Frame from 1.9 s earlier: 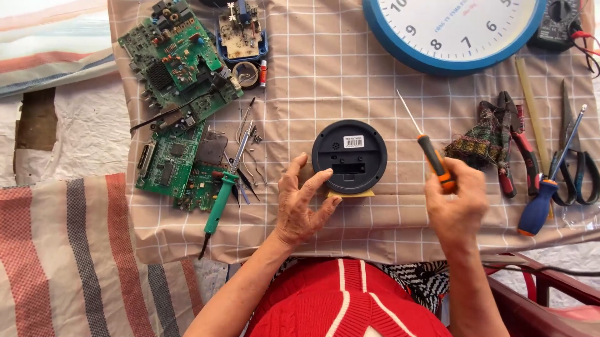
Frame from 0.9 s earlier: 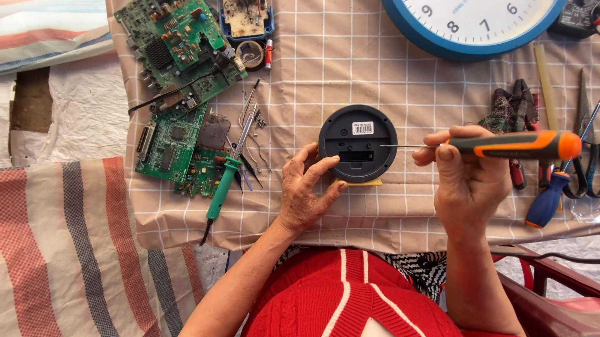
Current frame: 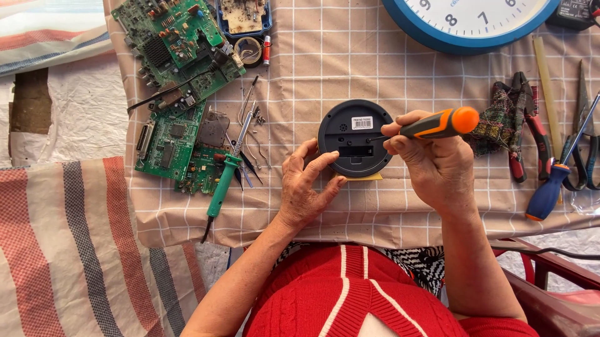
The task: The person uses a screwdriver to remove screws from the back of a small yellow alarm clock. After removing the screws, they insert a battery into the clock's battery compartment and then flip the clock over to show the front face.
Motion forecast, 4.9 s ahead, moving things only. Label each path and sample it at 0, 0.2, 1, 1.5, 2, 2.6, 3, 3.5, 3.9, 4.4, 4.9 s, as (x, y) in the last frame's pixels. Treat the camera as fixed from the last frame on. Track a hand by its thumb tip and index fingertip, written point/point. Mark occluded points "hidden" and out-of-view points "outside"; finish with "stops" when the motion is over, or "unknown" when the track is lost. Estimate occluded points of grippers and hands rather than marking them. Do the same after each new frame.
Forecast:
orange and black screwdriver: (417, 130) (414, 131) (422, 137) (421, 146) (415, 141) (422, 142) (421, 139) (416, 139) (416, 148) (416, 141) (421, 137)
small yellow alarm clock with black back: (356, 139) (357, 139) (369, 148) stops
left hand: (345, 178)/(335, 152) (339, 174)/(331, 154) (425, 148)/(430, 115) (427, 159)/(435, 123) (427, 163)/(426, 117) (420, 155)/(427, 128) (419, 152)/(423, 117) (412, 154)/(415, 121) (416, 163)/(415, 127) (416, 150)/(407, 128) (413, 148)/(420, 124)
right hand: (396, 139)/(402, 124) (388, 143)/(398, 124) (442, 152)/(441, 115) (446, 156)/(434, 134) (427, 150)/(435, 126) (426, 160)/(438, 128) (417, 161)/(439, 125) (440, 154)/(435, 128) (415, 169)/(427, 140) (407, 163)/(440, 126) (443, 153)/(442, 114)

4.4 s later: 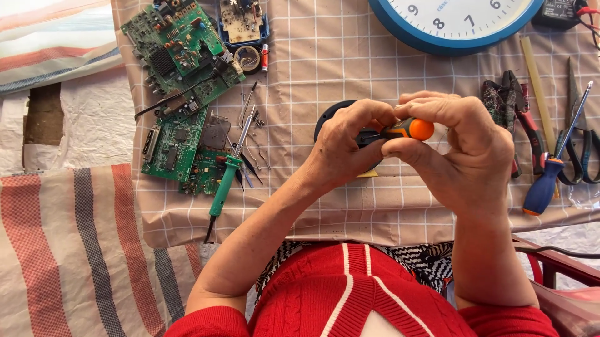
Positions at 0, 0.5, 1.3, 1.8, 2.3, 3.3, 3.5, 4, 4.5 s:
orange and black screwdriver: (398, 131) (403, 127) (396, 119) (403, 128) (396, 128) (395, 129) (397, 125) (402, 133) (430, 133)
left hand: (400, 140)/(392, 121) (398, 140)/(403, 116) (402, 140)/(402, 97) (399, 140)/(393, 126) (393, 143)/(398, 118) (388, 140)/(393, 112) (398, 149)/(395, 111) (396, 143)/(390, 131) (330, 148)/(322, 124)
right hand: (389, 150)/(417, 114) (421, 140)/(418, 103) (399, 127)/(424, 94) (397, 148)/(424, 111) (421, 143)/(417, 107) (384, 143)/(405, 109) (397, 140)/(414, 104) (381, 148)/(414, 121) (406, 139)/(408, 121)

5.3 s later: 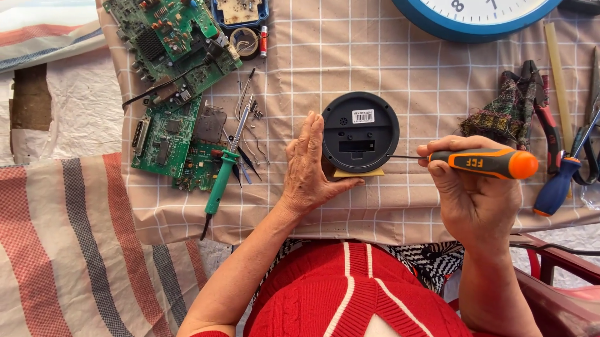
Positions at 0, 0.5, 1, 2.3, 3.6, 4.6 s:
orange and black screwdriver: (459, 160) (440, 149) (413, 137) (459, 104) (423, 109) (451, 114)
left hand: (361, 184)/(320, 121) (360, 185)/(317, 121) (360, 185)/(319, 122) (357, 183)/(322, 123) (254, 127)/(254, 119) (306, 171)/(308, 161)
right hand: (434, 162)/(446, 147) (415, 151)/(427, 135) (389, 141)/(400, 125) (518, 104)/(517, 108) (456, 112)/(466, 120) (474, 114)/(489, 117)

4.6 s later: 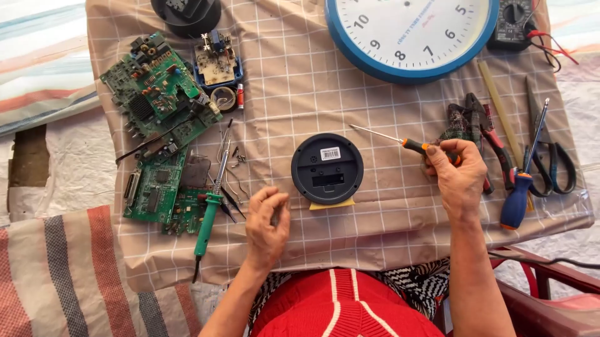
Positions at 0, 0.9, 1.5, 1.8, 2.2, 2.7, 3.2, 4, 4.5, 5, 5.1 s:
orange and black screwdriver: (409, 144) (403, 142) (403, 143) (405, 145) (405, 144) (405, 143) (413, 126) (417, 13) (359, 38) (359, 36) (363, 48)
small yellow alarm clock with black back: (327, 168) (327, 168) (327, 168) (327, 168) (327, 168) (327, 131) (323, 102) (322, 104) stops
left hand: (286, 206)/(286, 196) (284, 204)/(285, 195) (283, 204)/(286, 196) (285, 205)/(284, 196) (286, 203)/(279, 189) (334, 174)/(296, 136) (319, 143)/(298, 120) (294, 84)/(294, 86) stops
right hand: (427, 143)/(440, 145) (419, 148)/(435, 147) (418, 152)/(434, 150) (421, 153)/(434, 152) (421, 153)/(433, 152) (421, 150)/(437, 150) (428, 131)/(455, 120) (394, 14)/(406, 7) (323, 55)/(335, 34) (325, 58)/(341, 34) (333, 65)/(347, 42)

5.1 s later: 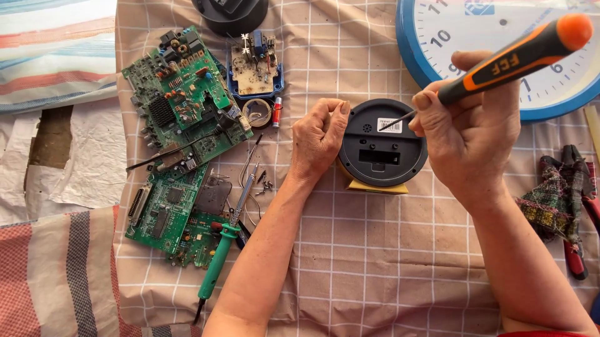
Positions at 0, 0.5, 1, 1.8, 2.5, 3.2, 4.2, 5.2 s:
orange and black screwdriver: (478, 79) (471, 114) (453, 111) (440, 123) (500, 99) (460, 100) (473, 91) (486, 82)
right hand: (421, 96)/(455, 67) (422, 121)/(453, 103) (410, 130)/(421, 113) (395, 143)/(395, 134) (422, 122)/(429, 119) (399, 136)/(409, 131) (409, 134)/(398, 136) (418, 127)/(416, 128)

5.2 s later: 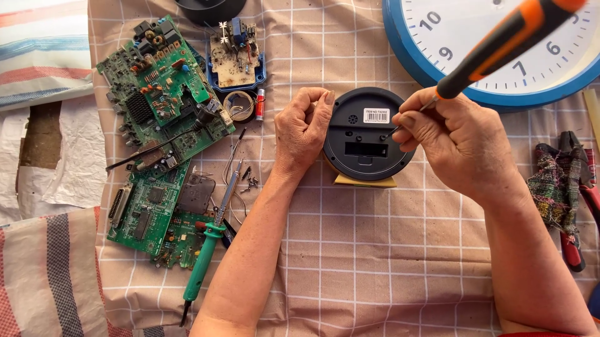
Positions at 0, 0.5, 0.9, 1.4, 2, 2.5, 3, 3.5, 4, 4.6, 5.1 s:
orange and black screwdriver: (475, 66) (454, 88) (455, 85) (457, 87) (446, 83) (466, 88) (494, 89) (475, 70) (460, 82) (460, 85) (483, 93)
right hand: (405, 117)/(403, 118) (390, 130)/(396, 125) (393, 128)/(394, 118) (381, 128)/(398, 127) (384, 129)/(389, 129) (388, 134)/(382, 129) (418, 110)/(417, 109) (400, 117)/(423, 92) (391, 124)/(411, 115) (394, 132)/(411, 98) (457, 106)/(478, 49)

